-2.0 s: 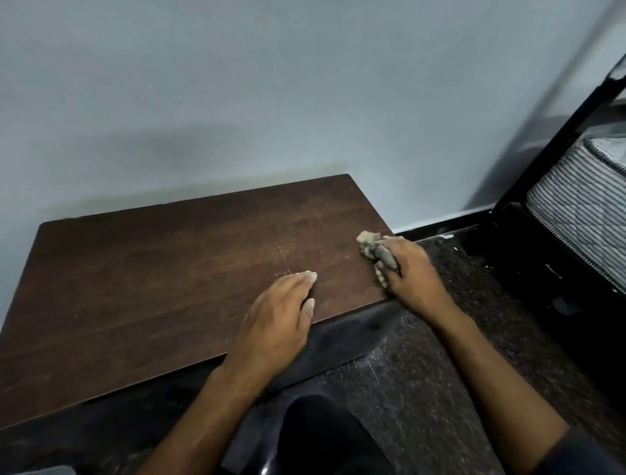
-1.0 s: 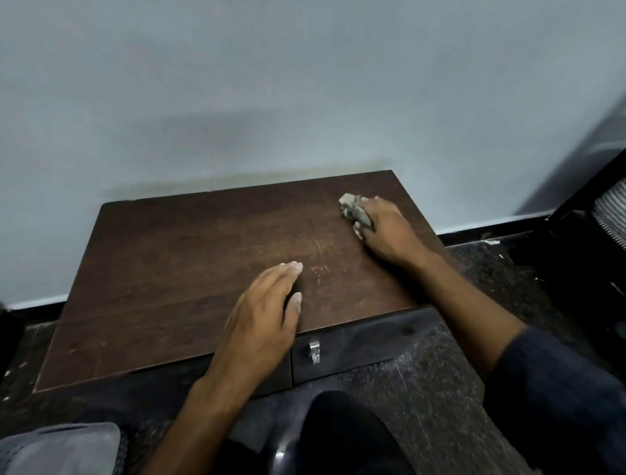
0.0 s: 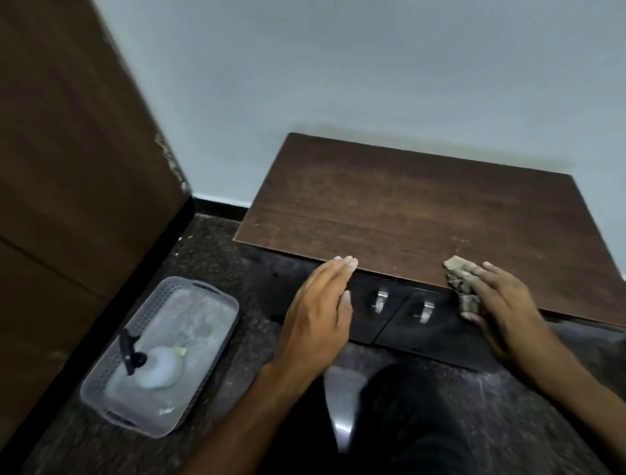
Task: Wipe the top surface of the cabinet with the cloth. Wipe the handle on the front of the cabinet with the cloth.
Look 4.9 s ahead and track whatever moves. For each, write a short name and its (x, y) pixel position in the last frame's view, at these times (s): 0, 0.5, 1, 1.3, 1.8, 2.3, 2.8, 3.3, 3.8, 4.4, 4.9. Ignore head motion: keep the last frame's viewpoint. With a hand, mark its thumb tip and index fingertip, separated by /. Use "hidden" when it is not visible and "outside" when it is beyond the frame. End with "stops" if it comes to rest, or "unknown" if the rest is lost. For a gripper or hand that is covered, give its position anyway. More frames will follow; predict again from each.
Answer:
grey-green checked cloth: (463, 282) (236, 234) (315, 259) (463, 288) (589, 320) (568, 316) (371, 268) (386, 364) (383, 348) (381, 362) (387, 359)
left hand: (343, 292)/(351, 261) (231, 317)/(226, 280) (290, 306)/(292, 271) (409, 336)/(420, 301) (370, 410)/(385, 372) (377, 344)/(384, 314) (371, 342)/(344, 347) (392, 365)/(383, 358) (392, 368)/(380, 350) (381, 326)/(370, 326) (380, 318)/(367, 323)
right hand: (464, 308)/(466, 276) (239, 252)/(239, 220) (335, 277)/(326, 249) (474, 309)/(478, 278) (605, 345)/(609, 301) (577, 334)/(578, 294) (370, 284)/(363, 255) (389, 338)/(392, 323) (395, 335)/(389, 315) (382, 351)/(389, 360) (398, 319)/(397, 308)

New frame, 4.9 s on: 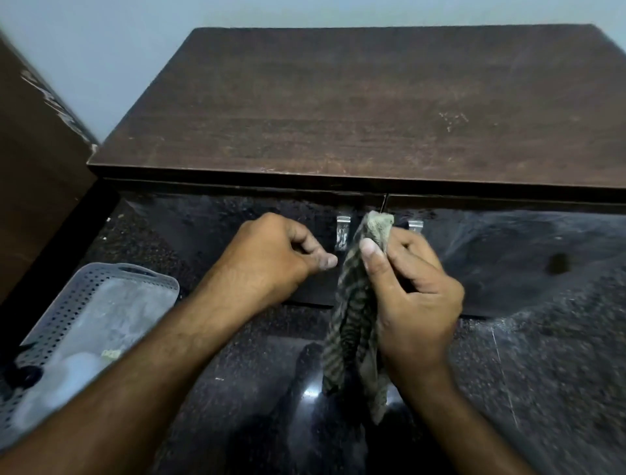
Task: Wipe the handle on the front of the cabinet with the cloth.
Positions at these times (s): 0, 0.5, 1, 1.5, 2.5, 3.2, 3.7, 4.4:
grey-green checked cloth: (358, 311) (335, 260) (335, 278) (349, 270) (315, 253) (306, 277) (312, 285) (330, 292)
left hand: (343, 254)/(323, 264) (314, 244)/(307, 254) (326, 241)/(334, 231) (344, 231)/(345, 231) (303, 226)/(307, 235) (294, 246)/(294, 261) (304, 267)/(327, 246) (313, 239)/(308, 245)
right hand: (367, 246)/(364, 231) (353, 225)/(351, 217) (362, 241)/(355, 241) (379, 240)/(374, 253) (322, 231)/(320, 223) (328, 210)/(322, 205) (323, 240)/(322, 233) (354, 242)/(362, 227)

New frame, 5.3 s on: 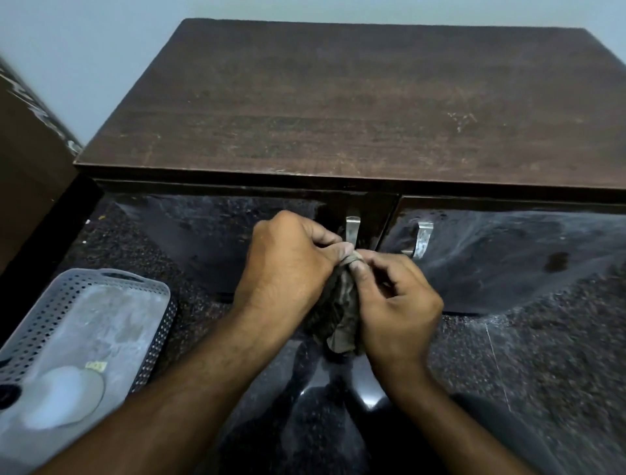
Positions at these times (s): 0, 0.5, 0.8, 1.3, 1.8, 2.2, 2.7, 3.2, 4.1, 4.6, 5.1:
grey-green checked cloth: (339, 302) (347, 289) (348, 295) (344, 285) (341, 296) (316, 304) (333, 282) (319, 275) (352, 276) (346, 285) (340, 251)
left hand: (355, 238)/(349, 240) (354, 226)/(352, 238) (351, 229)/(349, 237) (345, 232)/(337, 246) (339, 258)/(331, 269) (320, 253)/(324, 264) (332, 236)/(340, 234) (320, 245)/(318, 252) (356, 231)/(356, 231) (354, 232)/(354, 232) (335, 229)/(340, 236)
right hand: (360, 261)/(359, 254) (367, 255)/(365, 239) (367, 245)/(364, 235) (368, 247)/(367, 243) (360, 280)/(366, 276) (331, 279)/(332, 270) (343, 280)/(354, 260) (311, 264)/(306, 276) (370, 245)/(361, 259) (359, 266)/(354, 277) (358, 237)/(364, 222)

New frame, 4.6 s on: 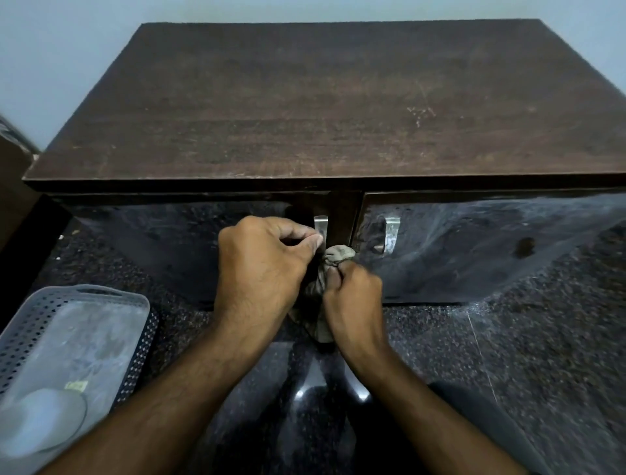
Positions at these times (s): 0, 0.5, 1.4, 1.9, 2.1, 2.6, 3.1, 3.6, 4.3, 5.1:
grey-green checked cloth: (323, 284) (309, 252) (318, 286) (315, 258) (317, 277) (314, 283) (324, 275) (347, 284) (370, 294) (381, 265)
left hand: (322, 231)/(321, 231) (303, 230)/(308, 237) (295, 237)/(302, 232) (290, 227)/(307, 219) (301, 226)/(309, 230) (312, 259)/(315, 254) (328, 236)/(324, 235) (350, 240)/(355, 242) (365, 217)/(367, 214) (374, 236)/(376, 231)
right hand: (335, 264)/(331, 275) (326, 236)/(331, 221) (336, 259)/(337, 258) (334, 230)/(339, 237) (328, 266)/(332, 270) (325, 266)/(328, 269) (341, 262)/(336, 265) (367, 257)/(372, 239) (371, 239)/(371, 222) (421, 226)/(420, 221)

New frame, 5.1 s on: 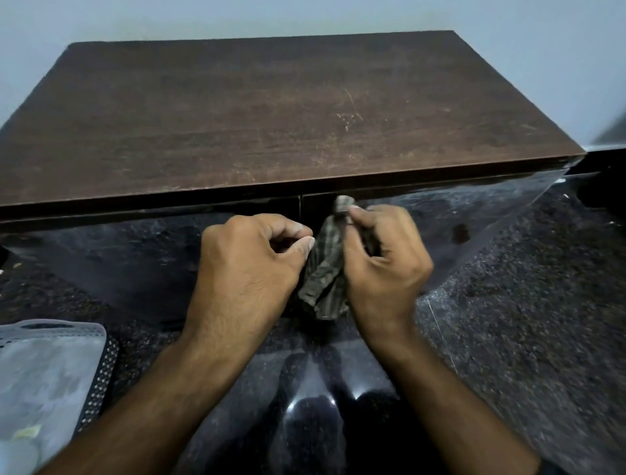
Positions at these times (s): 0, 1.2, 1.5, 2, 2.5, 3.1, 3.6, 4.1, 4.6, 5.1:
grey-green checked cloth: (328, 262) (329, 279) (335, 295) (340, 282) (343, 287) (350, 252) (340, 246) (335, 267) (308, 285) (312, 275)
left hand: (314, 235)/(315, 231) (315, 243)/(318, 228) (325, 242)/(330, 226) (324, 248)/(327, 229) (328, 245)/(330, 229) (330, 241)/(332, 223) (313, 243)/(316, 226) (299, 242)/(307, 231) (297, 238)/(312, 221) (298, 248)/(311, 228)
right hand: (360, 222)/(359, 218) (341, 254)/(338, 257) (350, 258)/(348, 250) (351, 236)/(355, 239) (355, 252)/(357, 256) (375, 204)/(379, 208) (349, 218)/(357, 205) (342, 230)/(345, 212) (318, 241)/(319, 220) (329, 239)/(331, 261)

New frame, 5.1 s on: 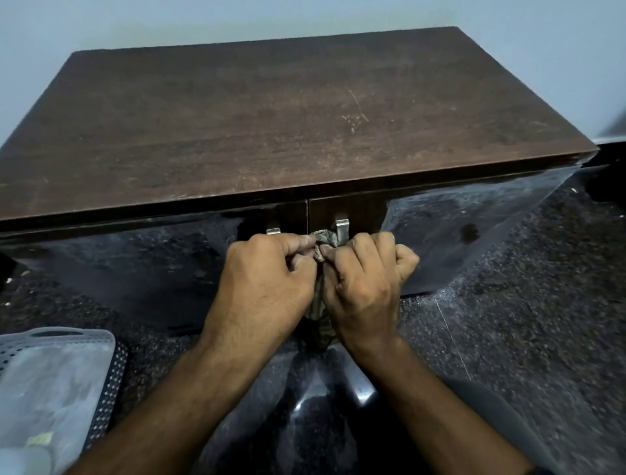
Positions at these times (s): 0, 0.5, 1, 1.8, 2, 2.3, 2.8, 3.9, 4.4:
grey-green checked cloth: (320, 279) (323, 274) (320, 278) (347, 286) (349, 287) (352, 284) (333, 257) (330, 289) (287, 246)
left hand: (306, 252)/(319, 232) (306, 248)/(321, 223) (299, 247)/(311, 223) (313, 251)/(323, 228) (313, 253)/(325, 227) (316, 255)/(331, 229) (311, 259)/(336, 244) (295, 250)/(313, 231) (219, 238)/(239, 224)
right hand: (337, 242)/(340, 265) (340, 235)/(340, 256) (339, 249)/(337, 263) (372, 248)/(381, 241) (355, 251)/(356, 236) (356, 243)/(361, 241) (339, 262)/(335, 252) (348, 277)/(343, 276) (300, 252)/(291, 232)

